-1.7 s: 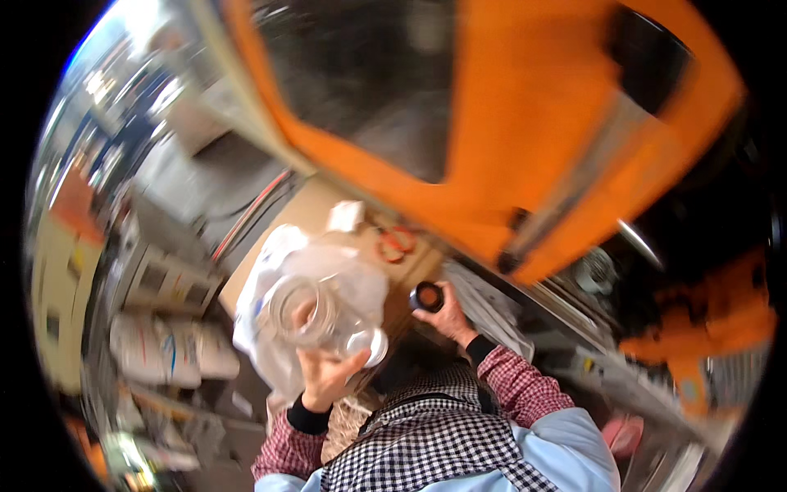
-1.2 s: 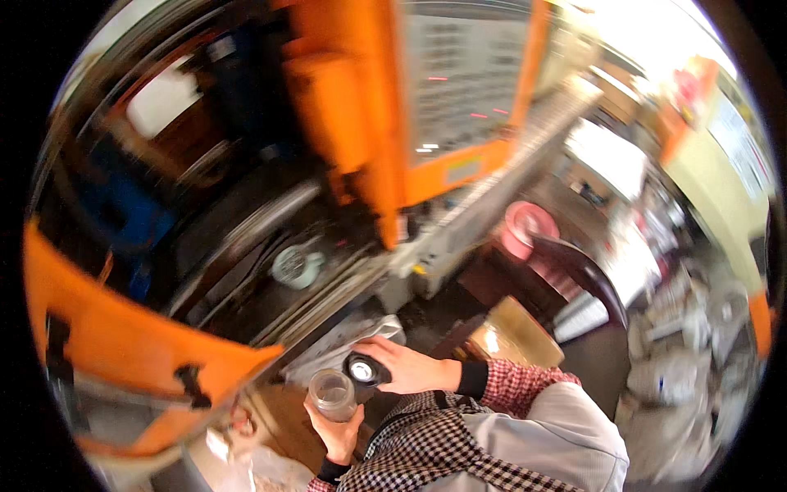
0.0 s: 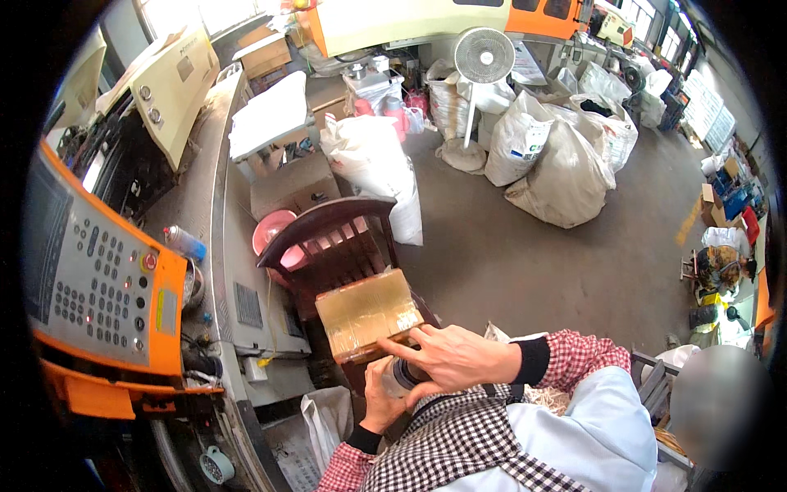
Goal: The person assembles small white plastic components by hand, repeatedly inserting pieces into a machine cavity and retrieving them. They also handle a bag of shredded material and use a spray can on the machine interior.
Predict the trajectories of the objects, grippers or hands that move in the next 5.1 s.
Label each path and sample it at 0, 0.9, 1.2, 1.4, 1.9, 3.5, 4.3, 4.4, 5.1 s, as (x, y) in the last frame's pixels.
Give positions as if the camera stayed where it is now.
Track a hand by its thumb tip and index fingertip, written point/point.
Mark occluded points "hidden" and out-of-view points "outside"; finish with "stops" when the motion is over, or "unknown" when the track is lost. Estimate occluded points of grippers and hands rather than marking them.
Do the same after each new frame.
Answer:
clear drinking bottle: (393, 380) (480, 189) (472, 153) (462, 120) (400, 81) hidden hidden hidden hidden
dark bottle lid with silver top: (409, 370) (498, 138) (480, 146) (463, 112) (409, 72) hidden hidden hidden hidden
left hand: (423, 388)/(393, 358) (496, 198)/(474, 174) (487, 161)/(467, 141) (476, 133)/(453, 117) (413, 99)/(388, 92) (422, 132)/(416, 139) (523, 251)/(529, 260) (530, 259)/(535, 267) (546, 350)/(548, 356)
right hand: (420, 393)/(392, 338) (512, 154)/(488, 127) (497, 120)/(491, 98) (470, 118)/(461, 104) (400, 85)/(402, 81) (411, 150)/(413, 149) (453, 271)/(448, 276) (453, 288)/(448, 294) (398, 398)/(392, 400)

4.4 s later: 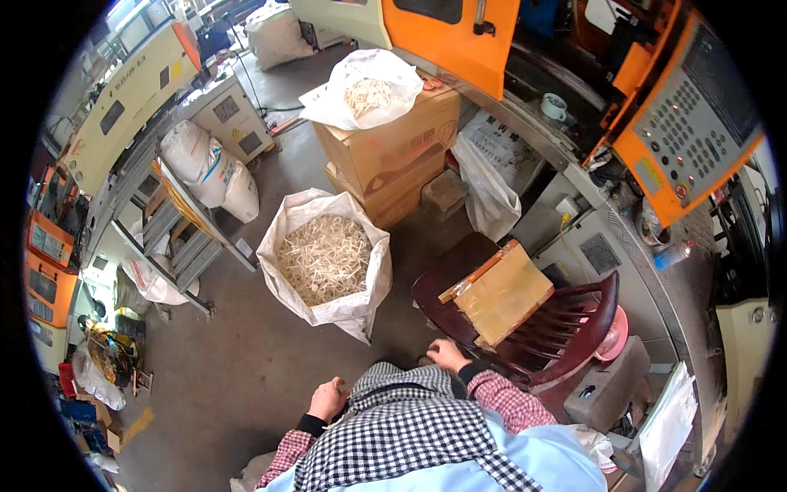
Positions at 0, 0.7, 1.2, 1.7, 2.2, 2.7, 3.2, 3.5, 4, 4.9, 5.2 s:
left hand: (349, 391)/(341, 384) (320, 297)/(315, 293) (395, 191)/(391, 186) (468, 116)/(470, 113) (542, 101)/(544, 111) (547, 102)/(554, 111) (546, 94)/(552, 103) (547, 92)/(551, 98) (544, 80)/(545, 84) (532, 81)/(537, 88) (527, 80)/(533, 88)
right hand: (428, 353)/(431, 348) (456, 227)/(460, 225) (564, 126)/(566, 123) (557, 128)/(557, 127) (560, 117)/(562, 114) (555, 103)/(555, 101) (554, 98)/(554, 98) (554, 93)/(554, 92) (551, 82)/(551, 79) (570, 33)/(571, 36) (566, 31)/(568, 34)

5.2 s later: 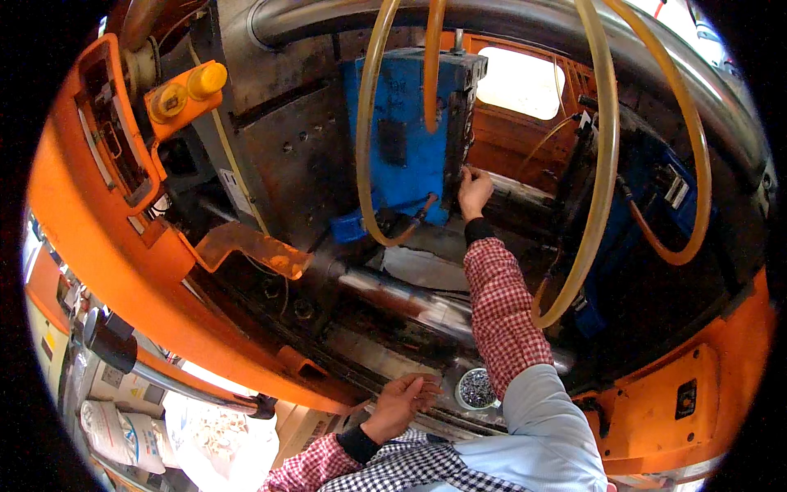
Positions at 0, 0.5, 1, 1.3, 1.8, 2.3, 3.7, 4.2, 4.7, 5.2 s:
left hand: (420, 379)/(433, 379) (405, 362)/(419, 366) (423, 357)/(441, 371) (428, 361)/(444, 372) (409, 373)/(423, 376) (404, 371)/(419, 373) (412, 367)/(429, 370) (404, 380)/(416, 382) (404, 377)/(415, 378) (399, 373)/(407, 384)
right hand: (467, 167)/(471, 168) (481, 187)/(482, 179) (435, 381)/(434, 373) (442, 373)/(444, 366) (480, 163)/(481, 163) (473, 151)/(476, 148) (482, 254)/(477, 251) (483, 136)/(485, 132) (481, 126)/(491, 112) (485, 171)/(497, 146)

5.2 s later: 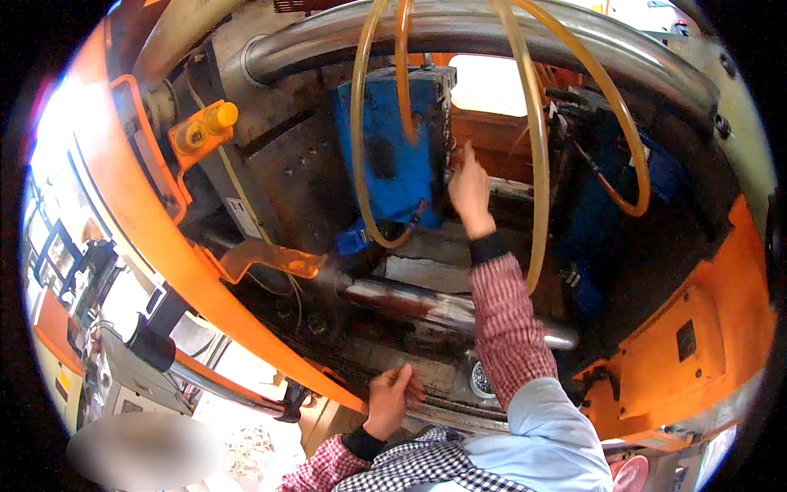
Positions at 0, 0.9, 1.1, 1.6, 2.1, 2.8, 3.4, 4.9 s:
orange sliding machine door with handle: (178, 283) (178, 283) (178, 283) (178, 283) (178, 283) (178, 283) (178, 283) (508, 485)
left hand: (407, 369)/(416, 379) (404, 373)/(429, 384) (398, 377)/(422, 388) (400, 374)/(421, 383) (398, 377)/(417, 387) (403, 386)/(422, 394) (400, 397)/(414, 403) (498, 480)/(506, 470)
right hand: (454, 175)/(461, 151) (457, 154)/(459, 153) (451, 120)/(454, 121) (443, 113)/(446, 114) (444, 122)/(444, 113) (449, 156)/(441, 135) (443, 176)/(441, 158) (423, 458)/(434, 451)

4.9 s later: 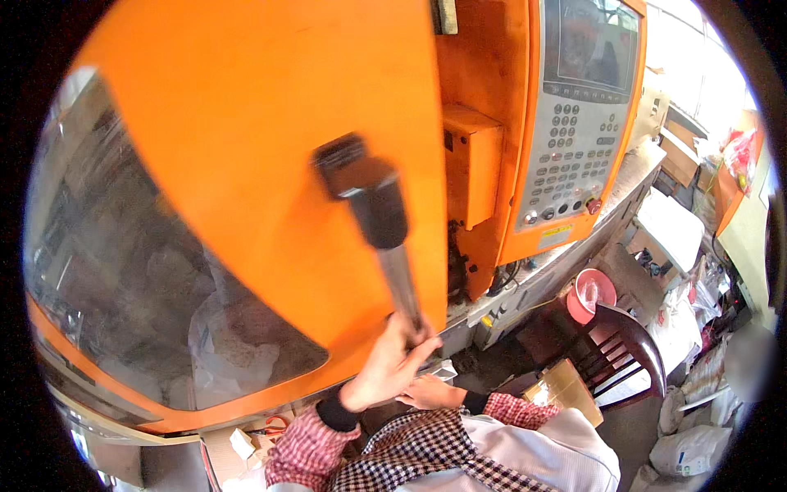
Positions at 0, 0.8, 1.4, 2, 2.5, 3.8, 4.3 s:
orange sliding machine door with handle: (264, 209) (276, 319) (200, 451) stops
left hand: (429, 341)/(424, 328) (551, 268)/(536, 236) outside outside outside outside outside
right hand: (398, 399)/(401, 389) (385, 399)/(385, 394) outside outside outside outside outside

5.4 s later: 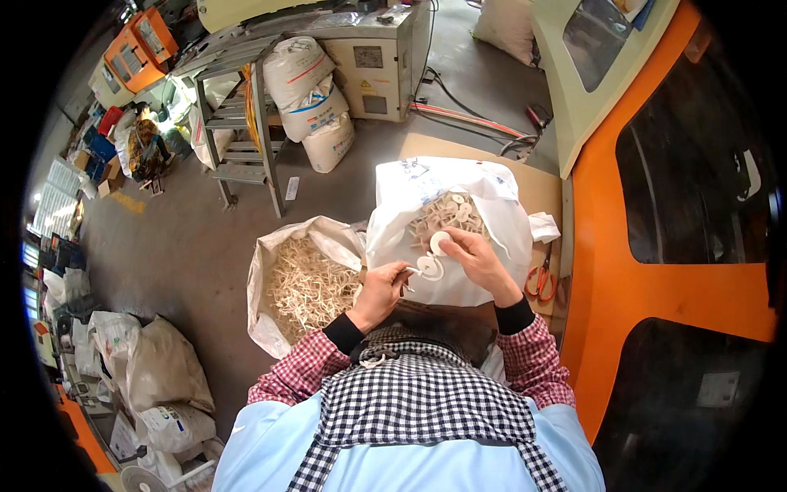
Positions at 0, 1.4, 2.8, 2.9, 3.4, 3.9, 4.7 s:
white curved plastic runner: (421, 272) (440, 282) (427, 271) (429, 271) (405, 234) (401, 244) hidden
white plastic disc with stem: (428, 264) (439, 276) (426, 292) (430, 291) hidden hidden hidden
white plastic disc with stem: (440, 242) (459, 258) (406, 298) (406, 300) (412, 278) (411, 277) (431, 279)
left hand: (409, 274)/(410, 270) (422, 287)/(429, 294) (419, 281)/(426, 291) (419, 280)/(425, 290) (398, 256)/(398, 258) (397, 273)/(395, 272) (383, 284)/(385, 269)
right hand: (444, 240)/(436, 237) (447, 276)/(436, 264) (438, 301)/(433, 282) (438, 297)/(436, 281) (449, 229)/(443, 244) (426, 288)/(419, 276) (434, 283)/(432, 268)

